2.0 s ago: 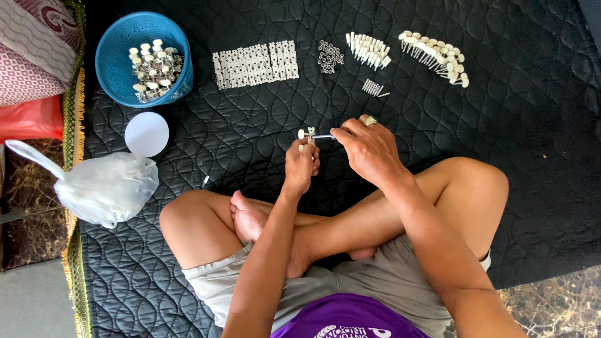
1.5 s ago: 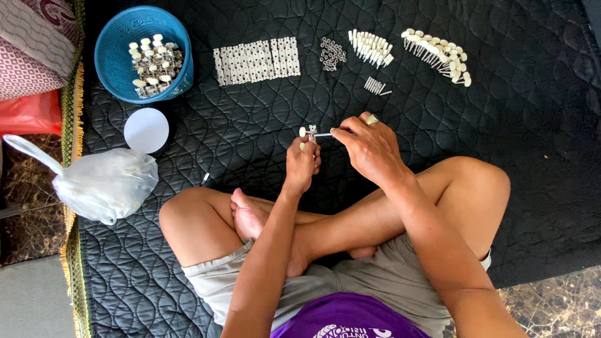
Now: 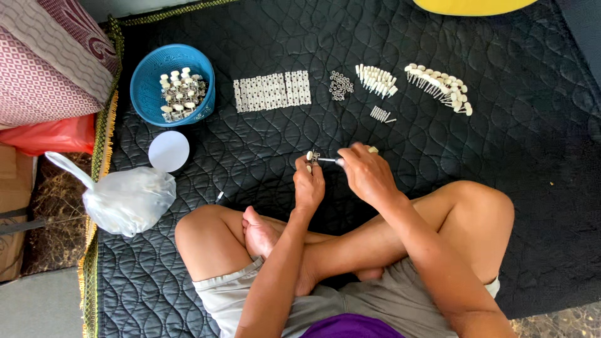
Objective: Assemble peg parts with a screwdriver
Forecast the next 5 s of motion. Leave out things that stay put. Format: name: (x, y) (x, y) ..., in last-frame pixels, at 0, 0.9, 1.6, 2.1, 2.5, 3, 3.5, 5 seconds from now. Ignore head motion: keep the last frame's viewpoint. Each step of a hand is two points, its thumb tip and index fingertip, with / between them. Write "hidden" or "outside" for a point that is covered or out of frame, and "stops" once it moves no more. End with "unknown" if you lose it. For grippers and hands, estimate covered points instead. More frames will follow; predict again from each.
assembled three-knob guitar tuner: (312, 161) (310, 161) (310, 162) (309, 160) (309, 160) (310, 161) (312, 162) (328, 184)
left hand: (314, 164)/(310, 158) (313, 164)/(308, 158) (312, 164)/(306, 158) (311, 163)/(306, 156) (312, 164)/(305, 158) (314, 165)/(308, 158) (314, 166)/(309, 158) (321, 162)/(340, 174)
right hand: (344, 162)/(340, 157) (343, 160)/(349, 164) (344, 163)/(350, 164) (343, 166)/(344, 160) (344, 160)/(350, 165) (342, 169)/(342, 160) (337, 168)/(337, 161) (331, 173)/(325, 165)

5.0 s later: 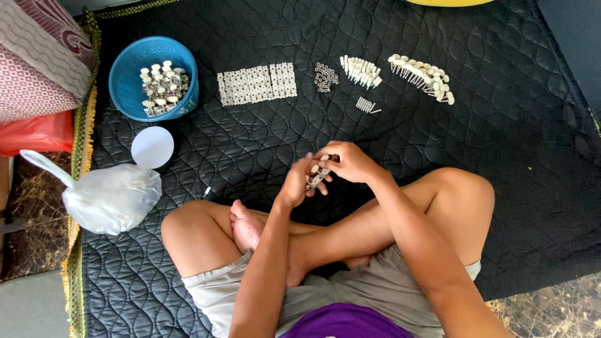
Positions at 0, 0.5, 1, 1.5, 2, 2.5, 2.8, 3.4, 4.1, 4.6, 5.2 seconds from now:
assembled three-knob guitar tuner: (317, 175) (322, 166) (260, 145) (153, 86) (166, 99) (155, 108) (158, 109) (166, 101) stops
perforated metal tuner plate: (291, 80) (291, 80) (291, 80) (291, 80) (291, 80) (291, 80) (291, 80) (291, 80) (291, 80) (291, 80) (293, 109)
left hand: (310, 153)/(329, 165) (320, 165)/(322, 165) (232, 120)/(249, 118) (231, 131)/(252, 128) (237, 131)/(256, 135) (248, 140)/(263, 134) (255, 138)/(268, 138) (247, 137)/(256, 137) (241, 124)/(252, 136) (247, 124)/(256, 133) (279, 120)/(279, 121)
right hand: (320, 164)/(314, 156) (327, 158)/(323, 160) (272, 133)/(270, 135) (165, 73)/(162, 73) (168, 92)/(169, 87) (162, 99)/(167, 106) (169, 107)/(170, 103) (204, 91)/(202, 84) (454, 90)/(459, 90) (302, 97)/(298, 89) (299, 129)/(296, 129)

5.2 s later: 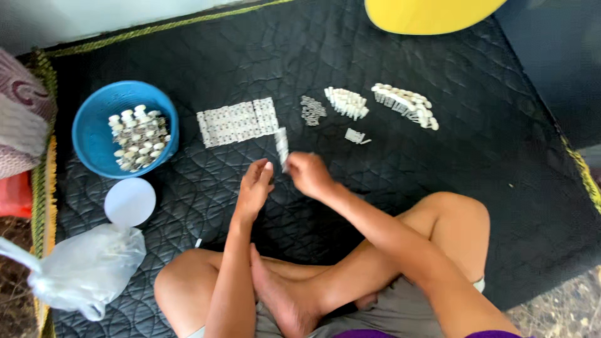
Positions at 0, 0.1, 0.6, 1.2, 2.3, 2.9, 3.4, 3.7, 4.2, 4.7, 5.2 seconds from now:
perforated metal tuner plate: (282, 147) (274, 161) (323, 199) (309, 185) (310, 189) (306, 192) (304, 190) (303, 189) (307, 191) (313, 190) (313, 190)
tuning peg with cream knob: (432, 124) (432, 124) (430, 125) (426, 142) (316, 193) (310, 195) (312, 194) (311, 193) (315, 189) (321, 190) (319, 191)
small metal pin: (366, 142) (366, 142) (366, 142) (366, 142) (366, 142) (366, 142) (366, 142) (366, 142) (366, 143) (336, 175) (321, 186)
left hand: (270, 164)/(269, 162) (273, 168)/(279, 168) (324, 208)/(330, 199) (313, 188)/(321, 186) (308, 193)/(319, 204) (304, 190)/(313, 203) (302, 189)/(311, 205) (303, 189)/(312, 203) (314, 201)/(317, 196) stops
right hand: (289, 168)/(287, 168) (277, 190)/(274, 189) (442, 118)/(441, 114) (433, 145)/(435, 142) (323, 197)/(316, 197) (317, 199)/(317, 193) (315, 198)/(315, 193) (317, 196)/(317, 198) (365, 149)/(366, 143) (338, 179)/(335, 175) (321, 190)/(318, 191)

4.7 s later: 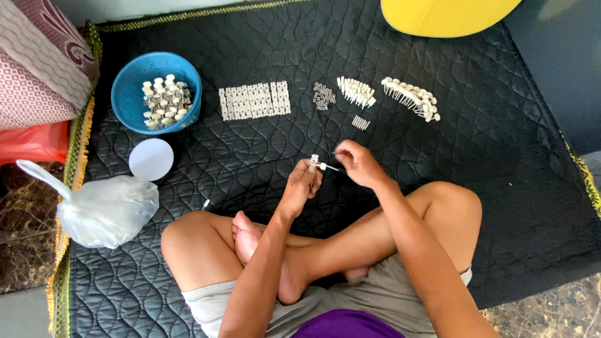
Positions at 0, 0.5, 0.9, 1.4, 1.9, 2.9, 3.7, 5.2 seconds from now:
small metal pin: (336, 153) (320, 159) (320, 158) hidden hidden hidden hidden hidden
white tuner string post: hidden hidden hidden (340, 85) (340, 85) (317, 147) (311, 154) hidden
left hand: (311, 167)/(319, 166) (311, 167)/(316, 167) (315, 168)/(317, 166) (315, 170)/(322, 164) (308, 161)/(314, 154) (309, 159)/(312, 150) (308, 163)/(313, 155) (308, 165)/(315, 161)
right hand: (338, 156)/(335, 152) (320, 163)/(317, 162) (320, 161)/(318, 161) (318, 163)/(316, 162) (341, 101)/(338, 98) (321, 147)/(317, 143) (313, 155)/(310, 152) (324, 146)/(321, 142)

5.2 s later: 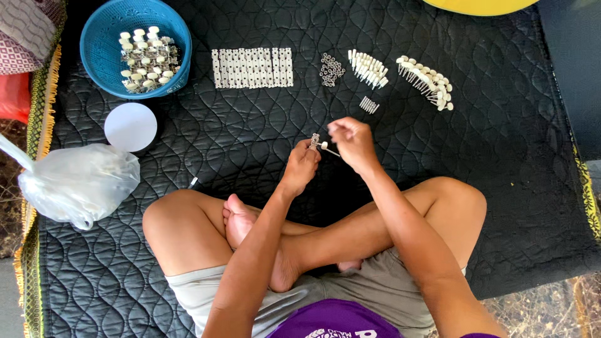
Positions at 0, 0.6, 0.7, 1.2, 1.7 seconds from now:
black-handled screwdriver: (337, 155) (342, 127) (335, 136) (330, 143) (328, 143)
left hand: (311, 147)/(319, 143) (305, 144)/(309, 138) (305, 144)/(309, 137) (303, 144)/(306, 136) (302, 146)/(303, 135)
right hand: (332, 129)/(329, 124) (345, 135)/(339, 124) (341, 144)/(332, 134) (336, 147)/(327, 143) (336, 149)/(329, 147)

